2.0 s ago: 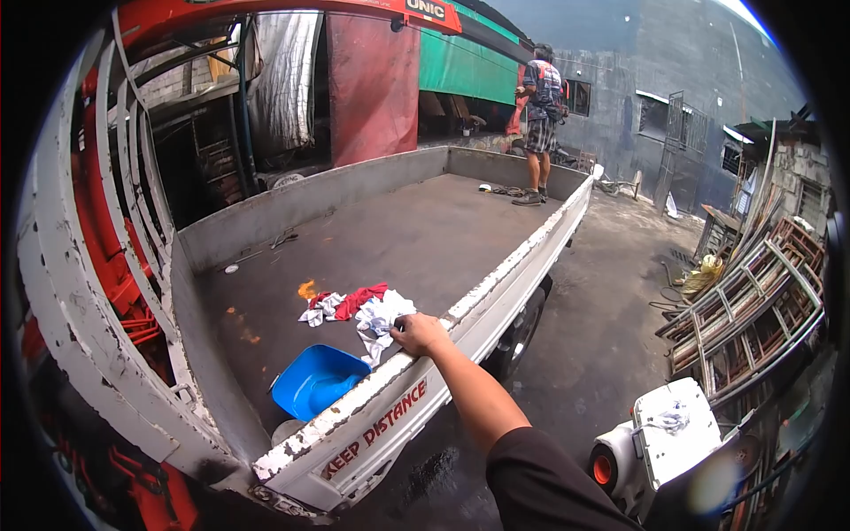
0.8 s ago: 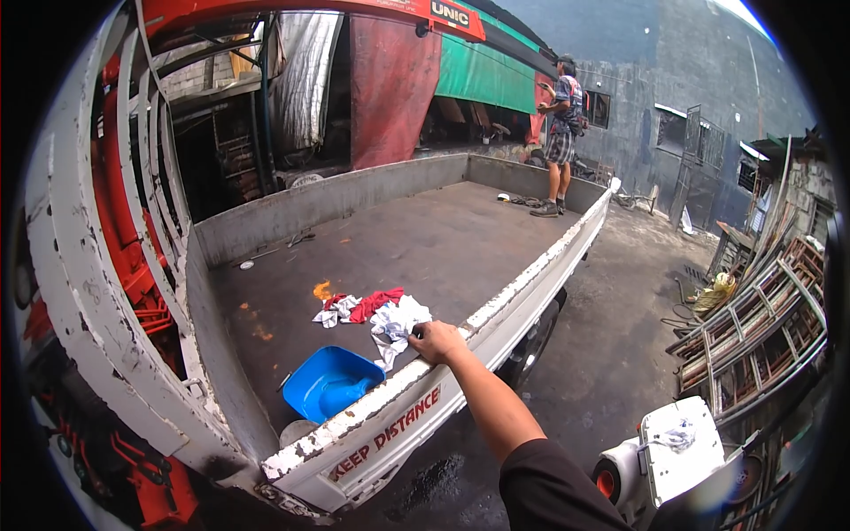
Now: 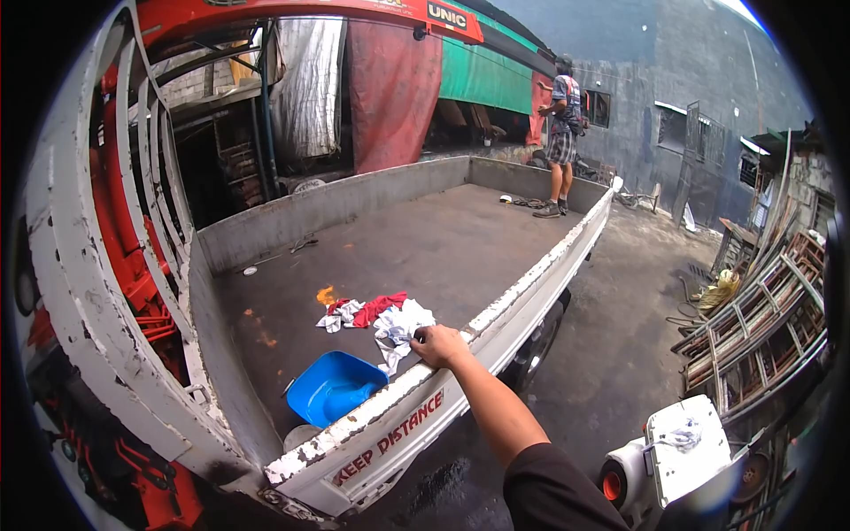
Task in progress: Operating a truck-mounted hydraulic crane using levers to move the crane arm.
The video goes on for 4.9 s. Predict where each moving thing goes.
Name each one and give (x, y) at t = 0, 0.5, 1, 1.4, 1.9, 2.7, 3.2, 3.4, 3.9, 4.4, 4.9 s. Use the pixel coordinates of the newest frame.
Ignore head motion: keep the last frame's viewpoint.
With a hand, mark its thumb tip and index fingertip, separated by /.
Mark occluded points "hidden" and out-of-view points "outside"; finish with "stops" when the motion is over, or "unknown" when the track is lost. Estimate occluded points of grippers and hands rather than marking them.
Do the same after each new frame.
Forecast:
right hand: (411, 342)/(418, 339) (409, 341)/(416, 339) (419, 339)/(424, 337) (436, 402)/(438, 379) outside outside outside outside outside outside outside

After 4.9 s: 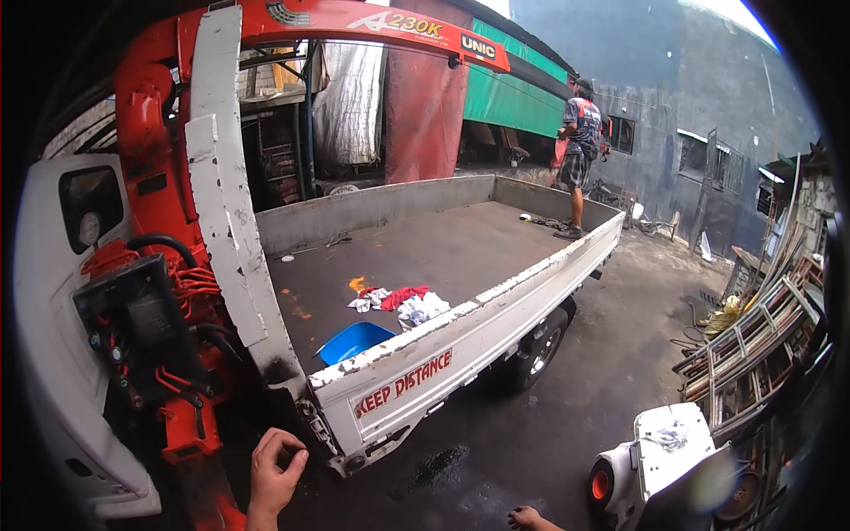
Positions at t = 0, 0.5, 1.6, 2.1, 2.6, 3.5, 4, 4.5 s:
left hand: (310, 454)/(306, 452) (264, 520)/(262, 511) (349, 189)/(380, 133) (510, 251)/(521, 197) (402, 514)/(403, 496) outside outside (164, 416)/(157, 400)
right hand: (511, 516)/(511, 519) outside outside (764, 328)/(755, 241) (536, 525)/(543, 513) outside outside (425, 381)/(421, 368)

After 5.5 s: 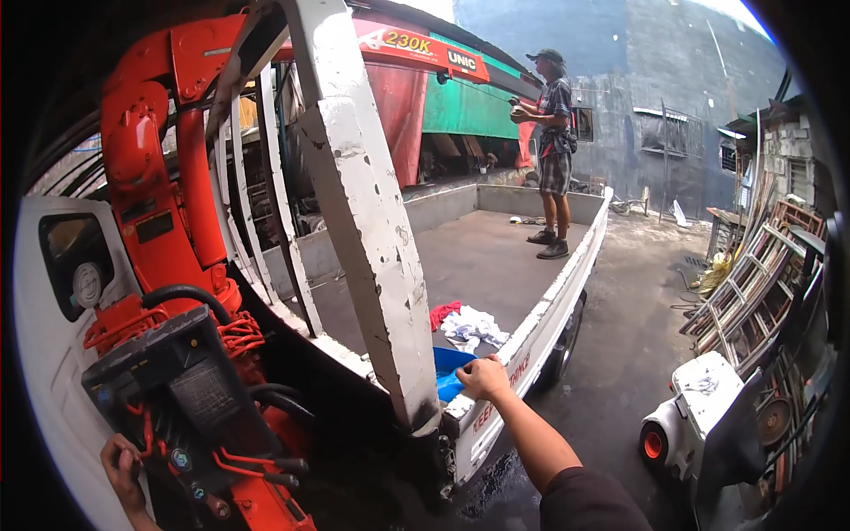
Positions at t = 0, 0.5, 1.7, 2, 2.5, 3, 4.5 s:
left hand: (124, 449)/(128, 453) (122, 446)/(128, 453) (205, 489)/(193, 475) (199, 471)/(201, 480) stops
right hand: (458, 371)/(466, 376) (456, 369)/(464, 375) (480, 356)/(487, 356) (457, 368)/(462, 368) (461, 368)/(465, 363) stops

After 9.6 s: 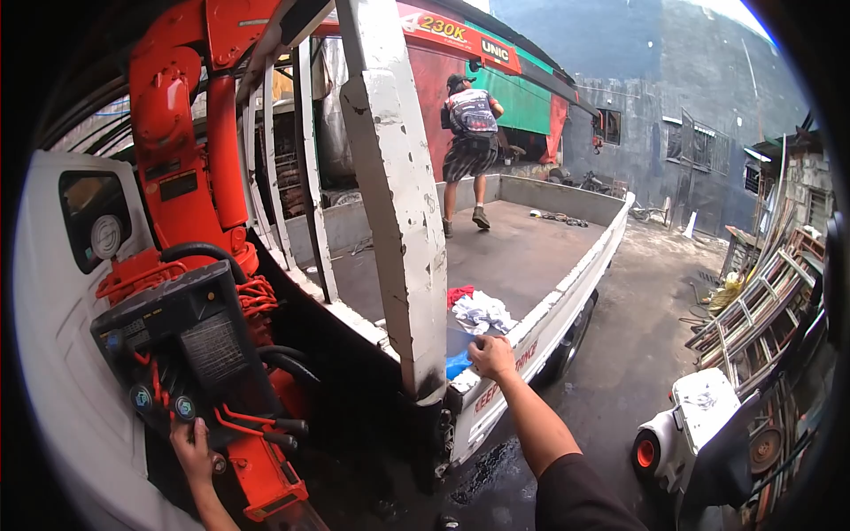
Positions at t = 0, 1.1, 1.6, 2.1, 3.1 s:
left hand: (199, 421)/(199, 425) (196, 436)/(171, 418) (197, 435)/(175, 417) (193, 433)/(175, 420) (181, 428)/(169, 421)
right hand: (471, 347)/(474, 349) (470, 346)/(473, 345) (472, 345)/(475, 347) (464, 350)/(469, 352) (488, 309)/(482, 306)

